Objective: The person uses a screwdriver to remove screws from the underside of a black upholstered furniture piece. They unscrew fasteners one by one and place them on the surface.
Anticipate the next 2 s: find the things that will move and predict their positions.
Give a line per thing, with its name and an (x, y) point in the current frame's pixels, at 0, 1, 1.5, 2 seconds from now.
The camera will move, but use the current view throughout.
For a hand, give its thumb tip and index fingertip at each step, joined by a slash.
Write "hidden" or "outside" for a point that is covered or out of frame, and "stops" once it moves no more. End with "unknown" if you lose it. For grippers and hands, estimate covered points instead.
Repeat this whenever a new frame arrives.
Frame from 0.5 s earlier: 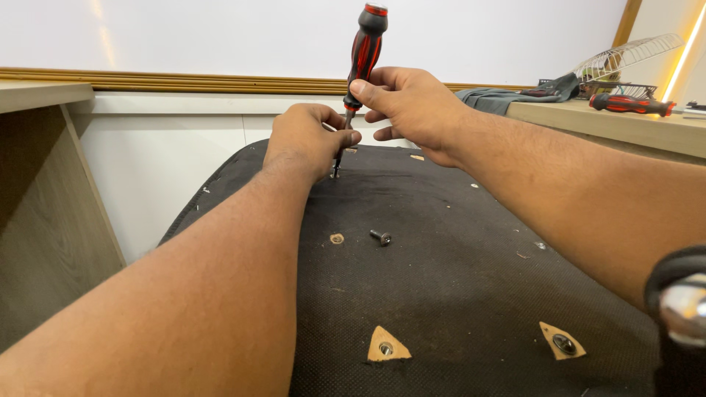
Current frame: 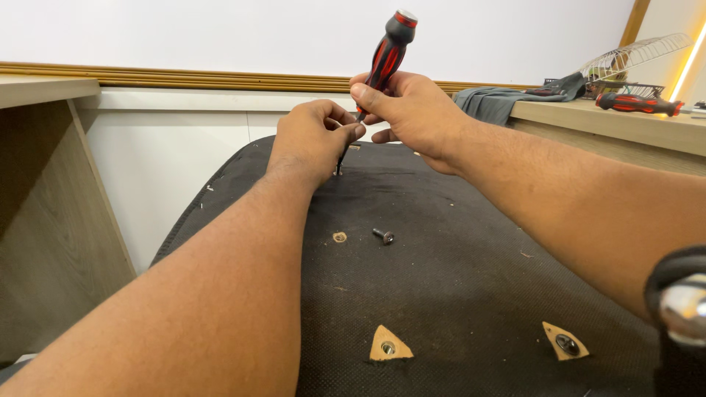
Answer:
red and black screwdriver: (373, 88) (358, 90) (342, 89) (449, 131)
left hand: (356, 132)/(349, 129) (344, 134)/(345, 135) (353, 137)/(341, 130) (351, 173)/(336, 165)
right hand: (357, 87)/(353, 91) (340, 106)/(339, 105) (339, 112)/(336, 100) (445, 118)/(433, 132)

